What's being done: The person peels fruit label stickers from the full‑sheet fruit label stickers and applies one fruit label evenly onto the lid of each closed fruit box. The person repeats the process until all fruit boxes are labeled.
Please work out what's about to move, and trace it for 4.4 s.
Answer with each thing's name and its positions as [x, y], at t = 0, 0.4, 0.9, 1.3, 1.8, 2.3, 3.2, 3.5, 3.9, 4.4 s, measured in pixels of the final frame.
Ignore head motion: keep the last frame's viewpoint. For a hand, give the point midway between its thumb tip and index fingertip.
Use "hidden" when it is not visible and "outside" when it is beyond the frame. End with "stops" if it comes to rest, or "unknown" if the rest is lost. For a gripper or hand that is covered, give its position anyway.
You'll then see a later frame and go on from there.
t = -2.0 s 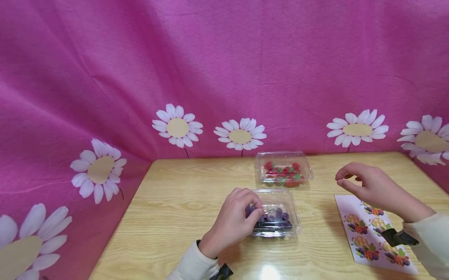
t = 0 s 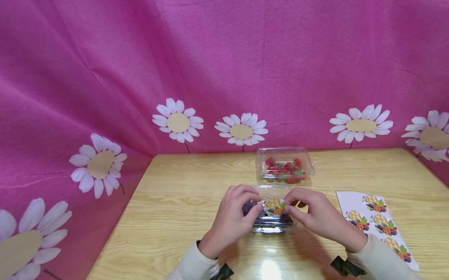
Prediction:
round fruit label sticker: [274, 207] [271, 205] [271, 206] [270, 209] [267, 210] [264, 195] stops
left hand: [264, 201] [263, 203] [262, 206] [262, 206] [259, 206] [256, 192] [254, 198] stops
right hand: [283, 205] [280, 204] [279, 204] [279, 206] [277, 205] [274, 194] [275, 200] [277, 197] stops

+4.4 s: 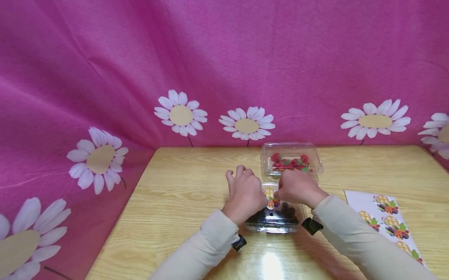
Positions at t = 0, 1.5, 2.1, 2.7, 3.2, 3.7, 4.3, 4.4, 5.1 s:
left hand: [259, 195] [261, 196] [260, 197] [259, 187] [271, 203] [273, 205] stops

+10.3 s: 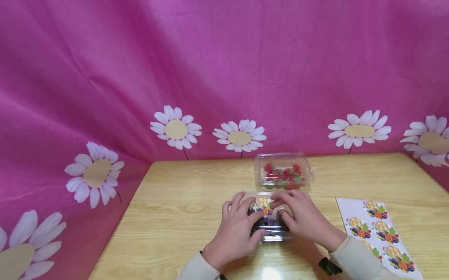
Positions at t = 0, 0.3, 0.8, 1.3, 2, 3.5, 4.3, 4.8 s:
right hand: [275, 202] [275, 203] [275, 203] [273, 203] [272, 201] [266, 196] [268, 198] [269, 200]

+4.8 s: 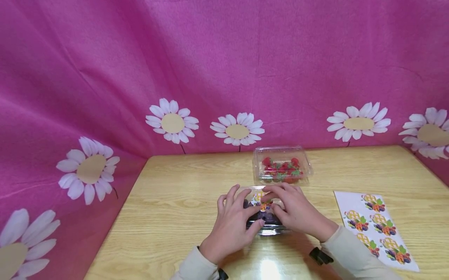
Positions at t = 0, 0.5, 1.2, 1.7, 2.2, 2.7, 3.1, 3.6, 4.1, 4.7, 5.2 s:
left hand: [264, 211] [264, 210] [264, 211] [265, 210] [268, 213] [267, 212] [267, 211] [265, 209] [262, 207] [257, 205] [240, 198]
right hand: [268, 195] [267, 197] [267, 198] [269, 195] [273, 196] [273, 196] [274, 192] [270, 191] [267, 194] [274, 190] [288, 190]

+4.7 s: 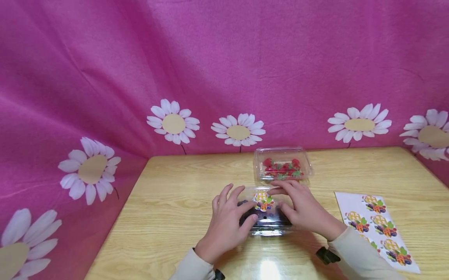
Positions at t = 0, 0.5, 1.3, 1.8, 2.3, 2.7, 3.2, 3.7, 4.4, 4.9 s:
round fruit label sticker: [264, 201] [264, 201] [264, 201] [264, 201] [264, 201] [264, 201] [264, 201] [264, 201] [263, 206] [254, 206]
clear plastic box of grapes: [265, 212] [265, 212] [265, 212] [265, 212] [265, 212] [263, 213] [263, 215] [263, 216] [264, 216] [255, 216]
left hand: [258, 206] [241, 199] [231, 195] [231, 195] [235, 204] [235, 204] [235, 205] [236, 205] [235, 205] [227, 206]
right hand: [275, 191] [289, 191] [299, 191] [299, 196] [296, 206] [295, 207] [295, 209] [294, 209] [293, 210] [285, 210]

